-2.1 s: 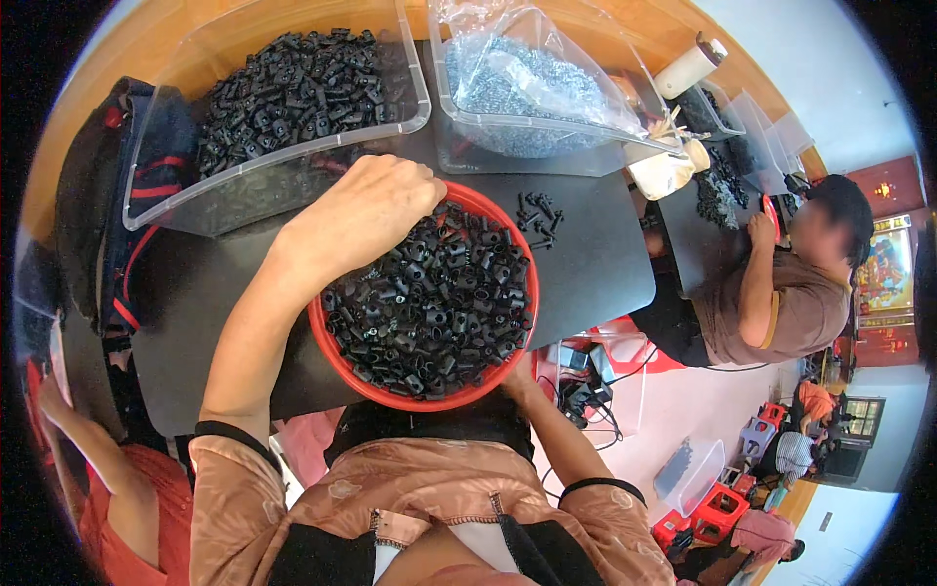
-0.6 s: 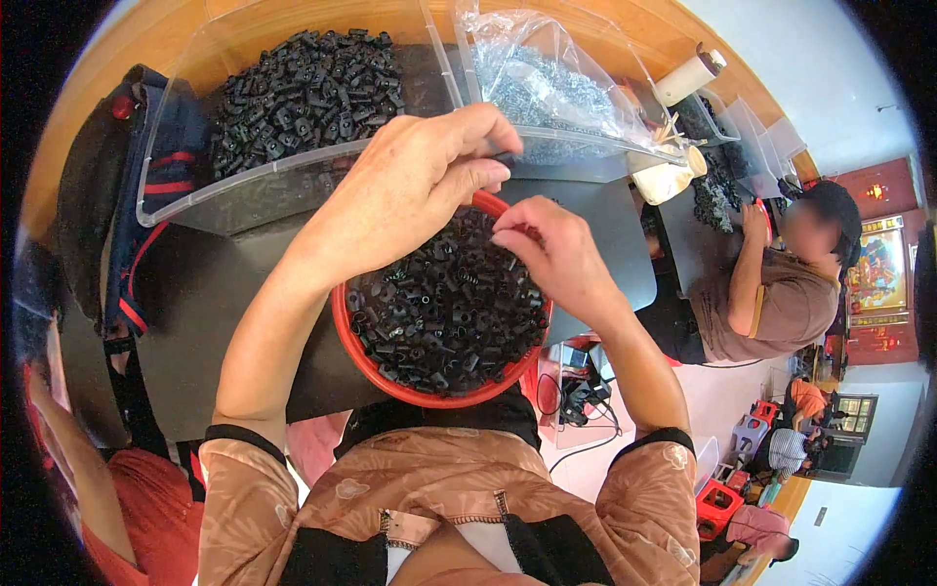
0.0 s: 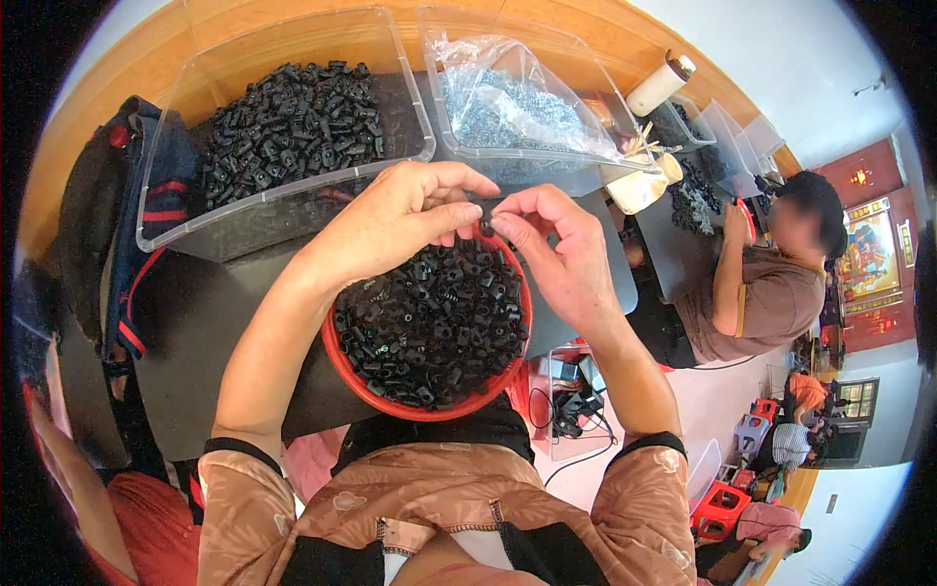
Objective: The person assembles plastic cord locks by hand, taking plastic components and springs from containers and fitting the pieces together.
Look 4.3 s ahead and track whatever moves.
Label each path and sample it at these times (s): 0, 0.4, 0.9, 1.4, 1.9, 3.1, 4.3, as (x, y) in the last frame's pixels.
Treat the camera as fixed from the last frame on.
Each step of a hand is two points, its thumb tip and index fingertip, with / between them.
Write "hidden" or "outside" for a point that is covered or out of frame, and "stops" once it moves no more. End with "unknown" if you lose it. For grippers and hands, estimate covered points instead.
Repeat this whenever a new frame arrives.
black plastic cord lock housing: (480, 214) (498, 216) (487, 236) (489, 212) (495, 208) (508, 226) (497, 201)
left hand: (477, 211)/(487, 206) (501, 226)/(503, 225) (486, 236)/(490, 244) (491, 228)/(494, 202) (494, 223)/(491, 202) (494, 233)/(497, 219) (483, 206)/(486, 195)
right hand: (502, 221)/(503, 220) (520, 206)/(509, 208) (509, 257)/(507, 248) (514, 223)/(505, 229) (515, 216)/(501, 222) (529, 211)/(532, 253) (521, 210)/(505, 239)

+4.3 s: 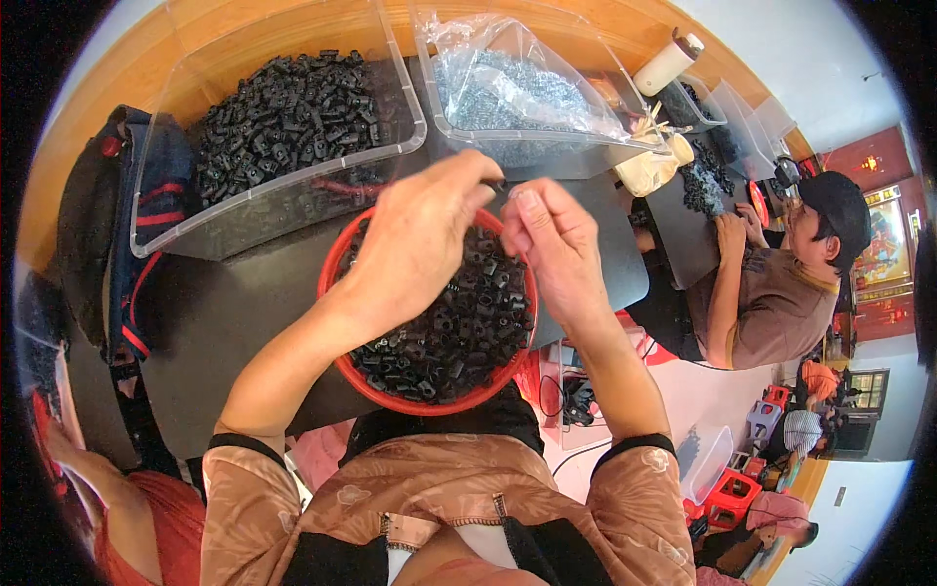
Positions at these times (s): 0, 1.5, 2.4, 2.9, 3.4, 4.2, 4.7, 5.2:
black plastic cord lock housing: (498, 186) (492, 202) (500, 202) (511, 227) (472, 154) (441, 96) (409, 88) (434, 96)
left hand: (482, 192)/(485, 180) (488, 200)/(507, 198) (494, 203)/(502, 189) (513, 227)/(517, 216) (454, 154)/(461, 147) (427, 99)/(445, 88) (407, 84)/(435, 68) (416, 99)/(438, 85)
right hand: (524, 194)/(508, 226) (513, 228)/(512, 217) (527, 214)/(531, 212) (519, 223)/(532, 243) (651, 378)/(677, 377) (731, 495)/(647, 550) outside outside

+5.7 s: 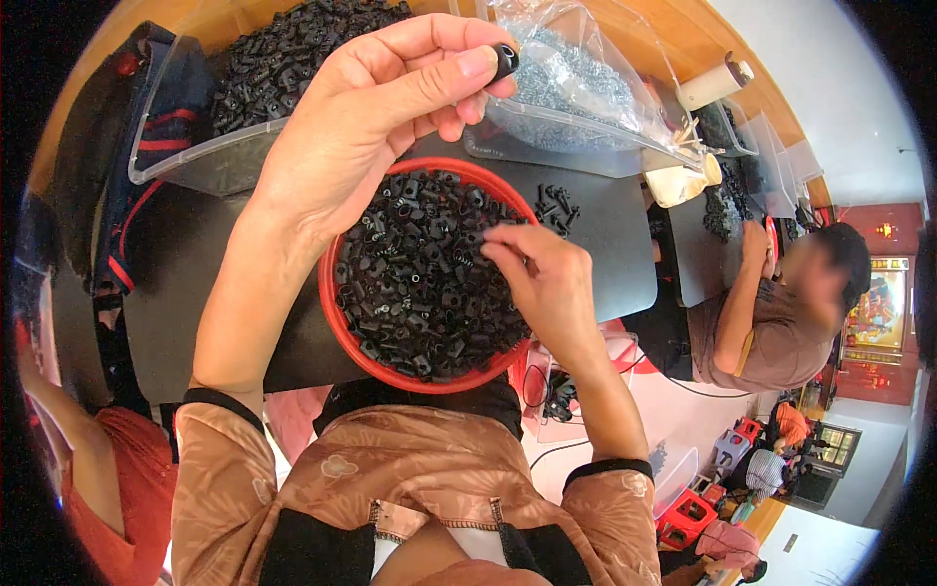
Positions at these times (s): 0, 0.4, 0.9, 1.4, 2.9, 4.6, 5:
black plastic cord lock housing: (502, 62) (499, 52) (524, 98) (537, 168) (516, 107) (517, 109) (522, 124)
small metal coil spring: hidden hidden (492, 234) (556, 171) hidden hidden hidden
left hand: (480, 57)/(506, 50) (463, 47)/(489, 44) (510, 95)/(523, 93) (535, 164)/(536, 157) (507, 99)/(524, 93) (509, 97)/(526, 97) unknown
right hand: (495, 252)/(496, 238) (481, 262)/(485, 255) (498, 246)/(501, 241) (574, 185)/(571, 141) (481, 255)/(481, 245) (451, 255)/(450, 251) (445, 263)/(446, 256)

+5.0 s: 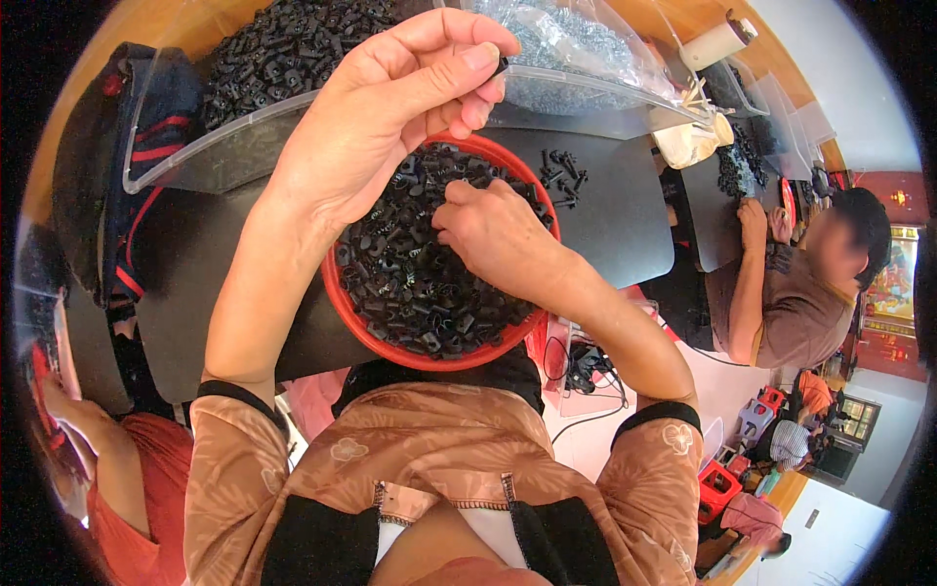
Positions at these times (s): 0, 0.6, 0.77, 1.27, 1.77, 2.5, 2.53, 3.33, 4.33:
black plastic cord lock housing: (509, 84) (519, 104) (529, 113) (540, 144) (535, 136) (533, 138) (531, 138) (474, 239) hidden
black plastic cord lock plunger: hidden (547, 105) (551, 108) (564, 119) (576, 130) (554, 138) (553, 138) (492, 232) hidden
right hand: (451, 238)/(452, 230) (554, 136)/(566, 111) (548, 150)/(557, 112) (572, 163)/(547, 128) (591, 145)/(594, 129) (565, 151)/(551, 143) (561, 153)/(549, 143) (502, 248)/(491, 237) (477, 436)/(480, 432)

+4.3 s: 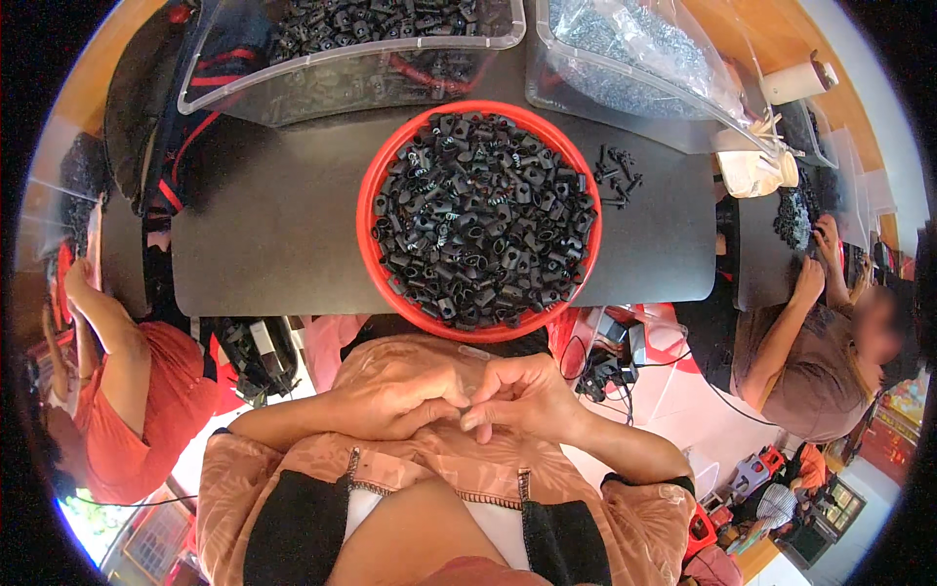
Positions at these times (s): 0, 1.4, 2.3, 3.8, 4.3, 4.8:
left hand: (453, 412)/(452, 398) (460, 194)/(467, 178) (446, 150)/(454, 135) (447, 166)/(461, 145) (447, 159)/(457, 138) (445, 155)/(448, 134)
right hand: (470, 413)/(474, 410) (516, 324)/(521, 313) (500, 192)/(503, 183) (525, 179)/(523, 166) (512, 176)/(510, 174) (509, 179)/(517, 171)

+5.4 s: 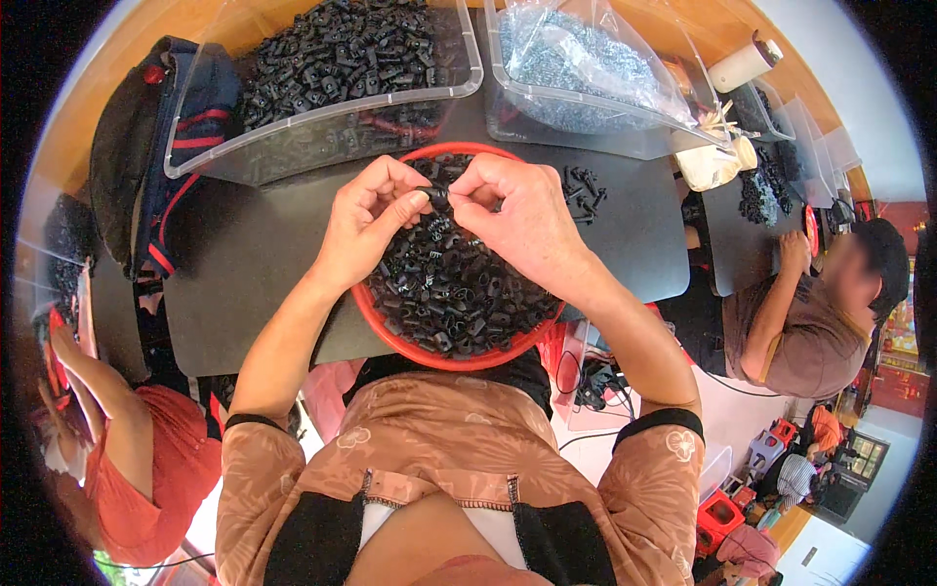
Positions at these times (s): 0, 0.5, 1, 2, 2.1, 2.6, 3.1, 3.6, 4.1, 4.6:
black plastic cord lock housing: (435, 196) (433, 201) (434, 205) (380, 158) (381, 156) (395, 169) (399, 171) (402, 171) (411, 175) (455, 232)
small metal coil spring: (448, 195) (452, 204) (443, 214) hidden hidden hidden hidden hidden hidden hidden
left hand: (422, 196)/(421, 190) (426, 201)/(425, 194) (428, 204)/(429, 199) (366, 154)/(376, 158) (367, 154)/(378, 156) (379, 163)/(390, 163) (387, 167)/(396, 170) (393, 165)/(397, 167) (398, 171)/(402, 172) (442, 228)/(443, 222)
right hand: (458, 203)/(465, 198) (464, 205)/(460, 164) (458, 213)/(455, 173) (448, 198)/(427, 188) (474, 208)/(455, 205) (453, 210)/(449, 200) (441, 213)/(443, 210) (462, 198)/(467, 193) (451, 218)/(446, 210) (455, 222)/(463, 212)

